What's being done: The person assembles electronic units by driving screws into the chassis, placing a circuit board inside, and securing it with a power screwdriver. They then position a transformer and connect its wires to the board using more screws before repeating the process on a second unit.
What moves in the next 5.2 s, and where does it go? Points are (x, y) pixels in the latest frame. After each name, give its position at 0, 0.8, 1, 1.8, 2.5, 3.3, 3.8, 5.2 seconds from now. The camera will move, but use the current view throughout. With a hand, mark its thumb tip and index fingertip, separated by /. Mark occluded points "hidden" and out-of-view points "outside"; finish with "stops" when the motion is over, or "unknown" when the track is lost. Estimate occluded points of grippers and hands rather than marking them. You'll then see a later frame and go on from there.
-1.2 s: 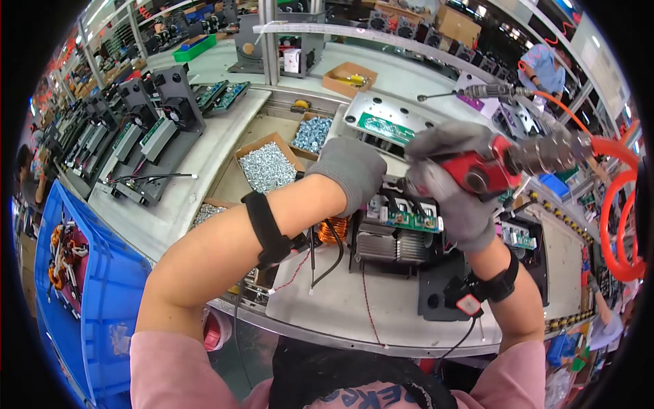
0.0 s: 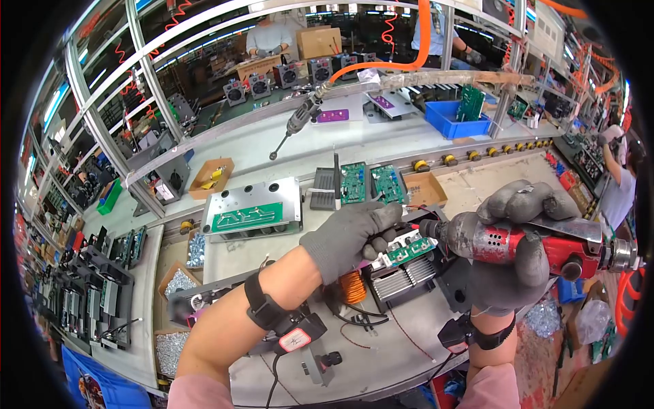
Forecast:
red pneumatic screwdriver: (516, 245) (482, 206) (487, 213) (473, 303) (468, 298) (469, 321) (461, 335) (464, 162)
small metal screw: hidden hidden hidden hidden hidden hidden (389, 301) (387, 203)
left hand: (394, 207)/(396, 225) (386, 193)/(385, 231) (395, 211)/(394, 232) (389, 273)/(389, 280) (381, 284)/(381, 290) (384, 310)/(387, 288) (387, 313)/(388, 298) (343, 208)/(350, 202)
right hand: (531, 255)/(557, 198) (508, 200)/(512, 148) (504, 206)/(523, 166) (448, 294)/(461, 279) (443, 292)/(457, 274) (469, 323)/(502, 284) (485, 372)/(509, 316) (475, 132)/(462, 132)

